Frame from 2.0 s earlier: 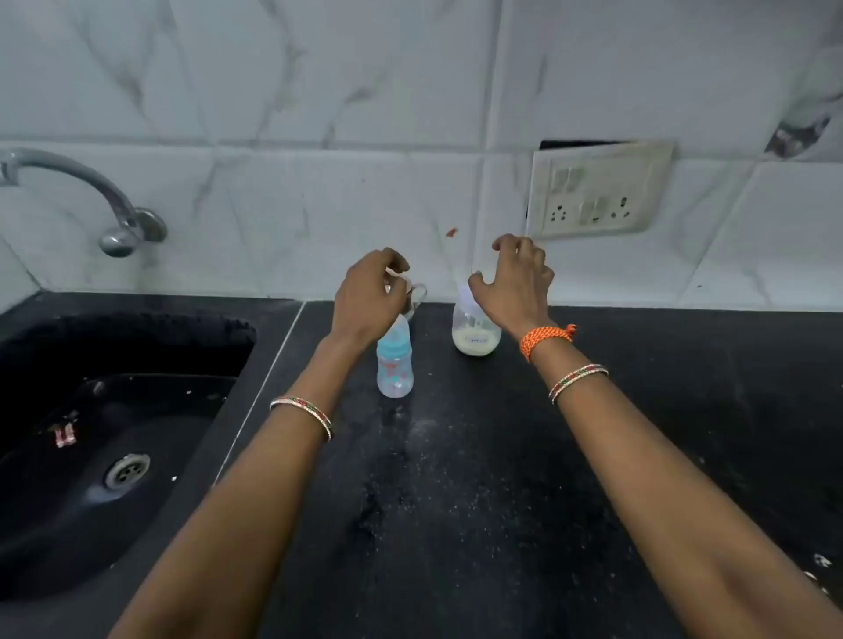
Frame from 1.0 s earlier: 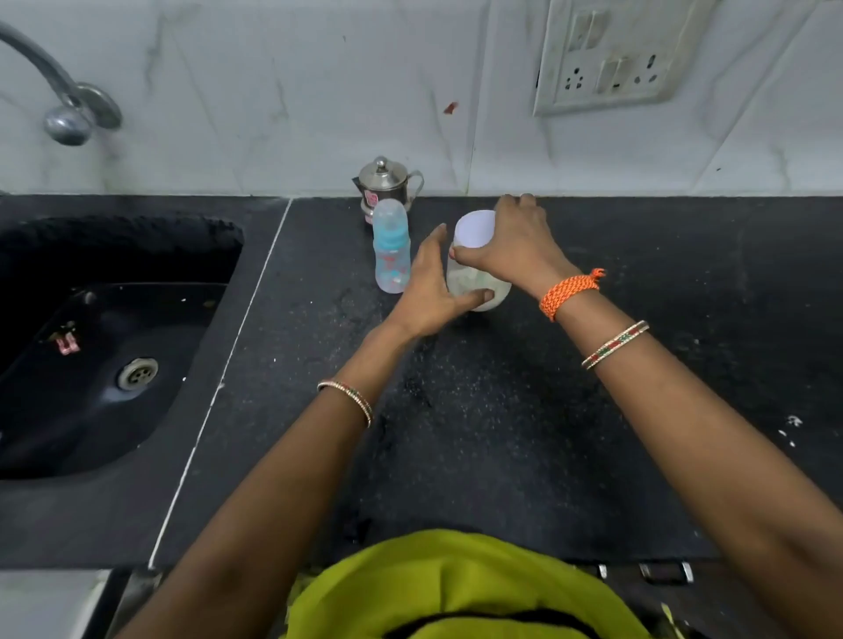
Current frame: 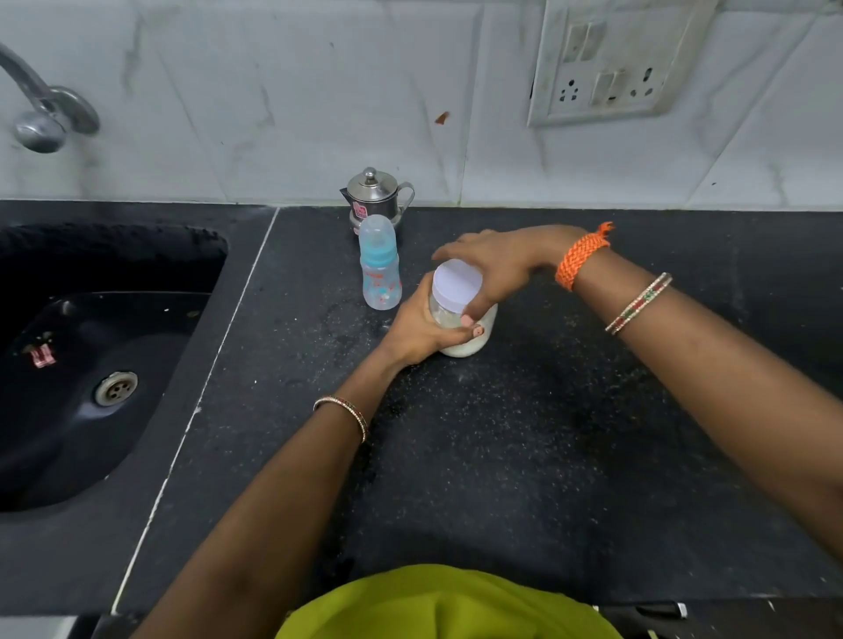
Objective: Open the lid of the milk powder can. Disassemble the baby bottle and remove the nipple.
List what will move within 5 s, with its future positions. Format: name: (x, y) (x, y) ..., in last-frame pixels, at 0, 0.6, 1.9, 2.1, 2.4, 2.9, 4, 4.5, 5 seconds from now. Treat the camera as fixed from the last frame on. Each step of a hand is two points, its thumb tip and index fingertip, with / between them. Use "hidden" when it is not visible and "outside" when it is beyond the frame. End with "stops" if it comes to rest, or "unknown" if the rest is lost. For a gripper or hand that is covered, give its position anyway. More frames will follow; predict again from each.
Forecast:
clear milk powder jar: (464, 325) (465, 326) (465, 324) (468, 308) (470, 292) (471, 284) stops
lavender jar lid: (457, 283) (465, 285) (467, 265) (468, 262) (513, 266) (472, 362) stops
printed baby bottle body: (381, 286) (381, 286) (381, 286) (381, 286) (381, 286) (381, 286) (330, 319) (299, 331) (326, 300)
clear bottle cap: (377, 232) (377, 232) (377, 232) (377, 232) (377, 232) (377, 232) (354, 242) (374, 279) (374, 294)
nipple with blue ring: (378, 254) (378, 254) (378, 254) (378, 254) (378, 254) (378, 254) (350, 269) (299, 277) (331, 275)
left hand: (475, 332)/(452, 277) (480, 334)/(452, 275) (479, 335)/(448, 278) (482, 320)/(452, 270) (486, 315)/(432, 247) (406, 332)/(402, 294) (362, 301)/(357, 287) (322, 310)/(314, 298) (343, 298)/(312, 283)
right hand: (457, 318)/(440, 256) (438, 295)/(432, 267) unknown

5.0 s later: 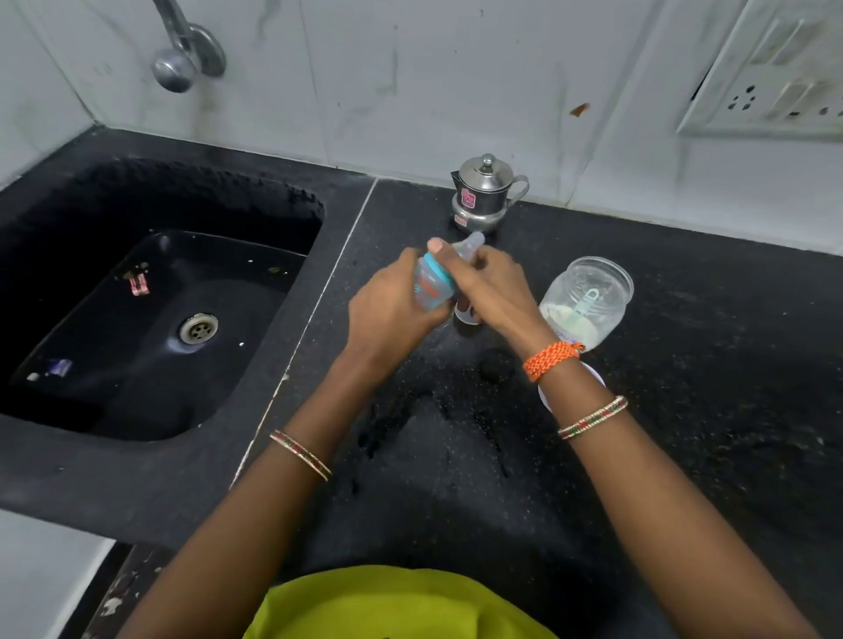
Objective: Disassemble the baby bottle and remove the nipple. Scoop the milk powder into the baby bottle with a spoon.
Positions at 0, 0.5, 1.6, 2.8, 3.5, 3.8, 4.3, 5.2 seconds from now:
printed baby bottle body: (425, 290) (440, 326) (432, 355) (436, 304) (418, 322) stops
nipple with blue ring: (444, 269) (488, 269) (457, 298) (476, 353) stops
mint green measuring spoon: (586, 303) (586, 303) (586, 303) (586, 303) (581, 300) (597, 291) (627, 268) (514, 232)
left hand: (452, 296)/(421, 273) (485, 327)/(478, 317) (459, 372)/(471, 331) (480, 315)/(485, 280) (520, 317)/(536, 284) (516, 320)/(537, 292) (517, 308)/(542, 285) (354, 286)/(368, 253)
right hand: (430, 240)/(447, 276) (453, 250)/(475, 287) (464, 326)/(444, 260) (618, 246)/(604, 239) (595, 282)/(597, 290) (616, 269)/(613, 277) (673, 240)/(667, 256) (556, 201)/(557, 215)

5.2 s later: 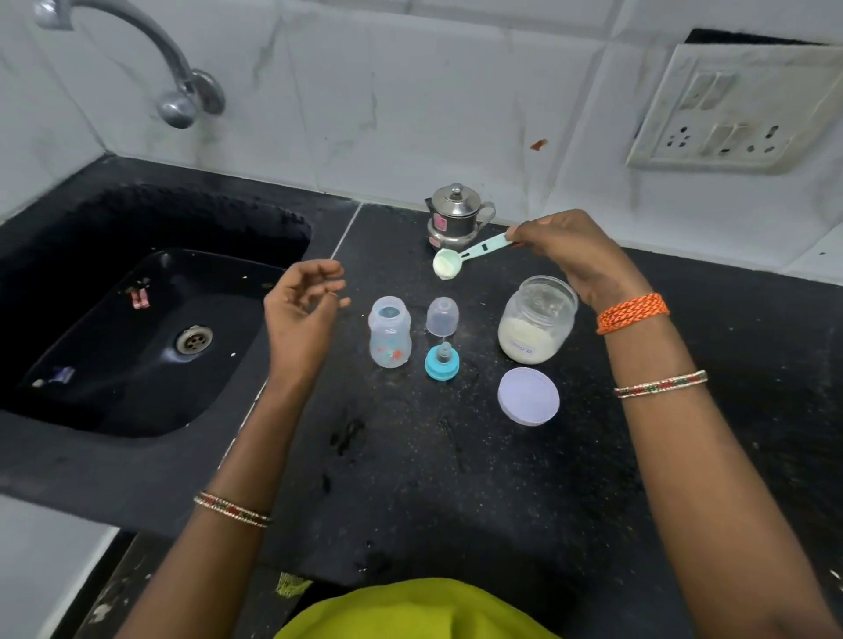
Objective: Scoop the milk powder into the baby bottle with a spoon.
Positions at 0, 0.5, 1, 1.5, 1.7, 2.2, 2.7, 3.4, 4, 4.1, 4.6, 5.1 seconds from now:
mint green measuring spoon: (468, 254) (410, 287) (393, 302) (391, 316) (391, 312) (398, 294) (392, 304) (562, 250) (533, 321) stops
left hand: (328, 300)/(338, 271) (340, 334)/(342, 307) (411, 341)/(391, 302) (408, 342)/(386, 307) (409, 342)/(385, 308) (410, 345)/(386, 308) (407, 344)/(385, 310) (426, 316)/(390, 241) (507, 328)/(511, 281) (503, 331)/(511, 283) (487, 360)/(495, 325) (482, 382)/(494, 352)
right hand: (503, 229)/(504, 240) (437, 258)/(439, 274) (404, 301)/(405, 299) (406, 323)/(408, 331) (409, 317)/(410, 324) (421, 291)/(422, 298) (411, 309)/(415, 315) (601, 261)/(599, 255) (556, 301)/(557, 292) (551, 300)/(556, 288) (618, 324)/(605, 325) (516, 417)/(563, 383)

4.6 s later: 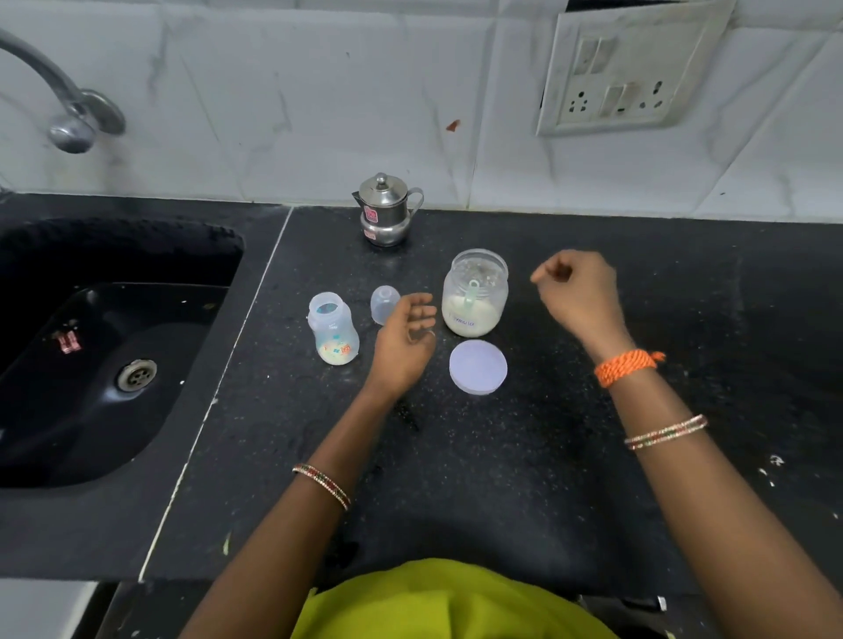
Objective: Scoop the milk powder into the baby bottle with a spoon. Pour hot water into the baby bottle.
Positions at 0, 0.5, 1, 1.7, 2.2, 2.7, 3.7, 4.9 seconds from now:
lavender jar lid: (478, 366) (484, 360) (494, 366) stops
small steel kettle: (383, 209) (383, 209) (383, 209) (384, 202) (387, 201) (391, 170) (369, 264) (371, 261)
left hand: (429, 335)/(431, 301) (428, 358)/(434, 326) (435, 325)/(436, 290) (328, 208)/(332, 185) (334, 210)/(337, 189) (292, 253)/(299, 226) (308, 351)/(315, 332) (303, 353)/(315, 339)
right hand: (539, 278)/(527, 281) (466, 385)/(506, 345) (481, 399)/(511, 339) (417, 198)/(418, 188) (417, 187)/(417, 192) (441, 129)/(433, 143) (383, 206)/(383, 215) (380, 204)/(381, 212)

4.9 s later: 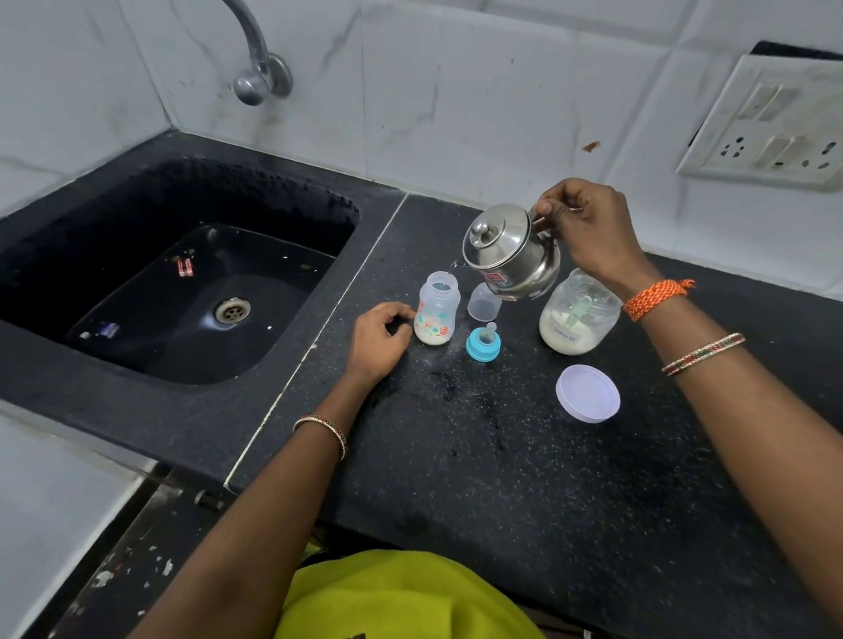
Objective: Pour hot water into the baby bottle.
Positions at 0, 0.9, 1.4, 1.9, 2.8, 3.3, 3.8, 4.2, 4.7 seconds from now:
right hand: (533, 201)/(530, 209) (541, 197)/(536, 205) (540, 195)/(534, 203) (538, 195)/(533, 203) (543, 190)/(538, 199) (541, 191)/(535, 201) (540, 188)/(534, 196) (537, 191)/(533, 200) (543, 185)/(535, 197)

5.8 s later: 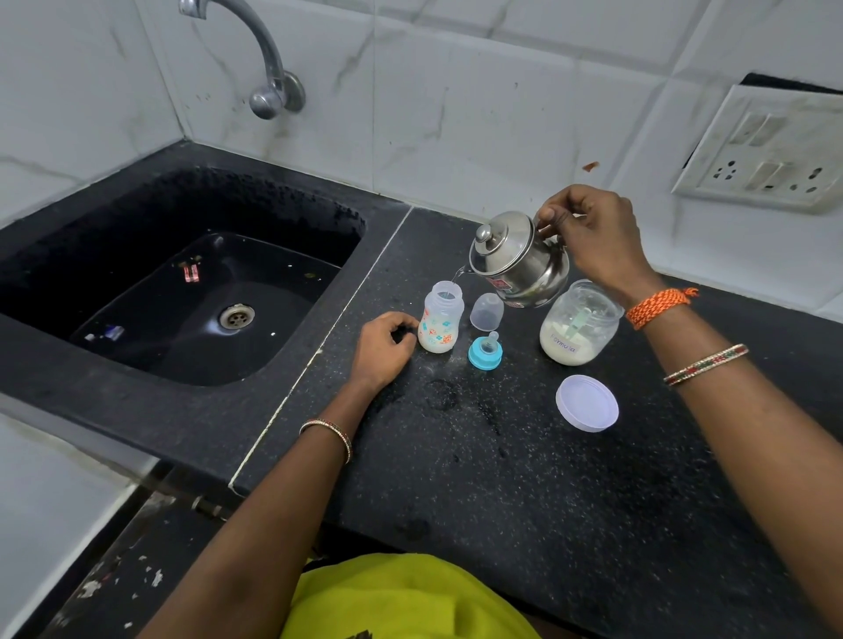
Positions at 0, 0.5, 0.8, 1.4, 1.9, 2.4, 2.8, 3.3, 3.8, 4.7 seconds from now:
small steel kettle: (519, 260) (519, 259) (517, 262) (505, 274) (504, 275) (508, 270) (512, 270) (508, 273) (505, 272) (500, 267)
right hand: (540, 206)/(536, 215) (536, 204)/(534, 214) (535, 208)/(531, 217) (515, 226)/(516, 233) (514, 225)/(515, 233) (519, 215)/(521, 225) (520, 216)/(524, 226) (508, 218)/(515, 223) (501, 214)/(506, 216) (481, 209)/(490, 205)

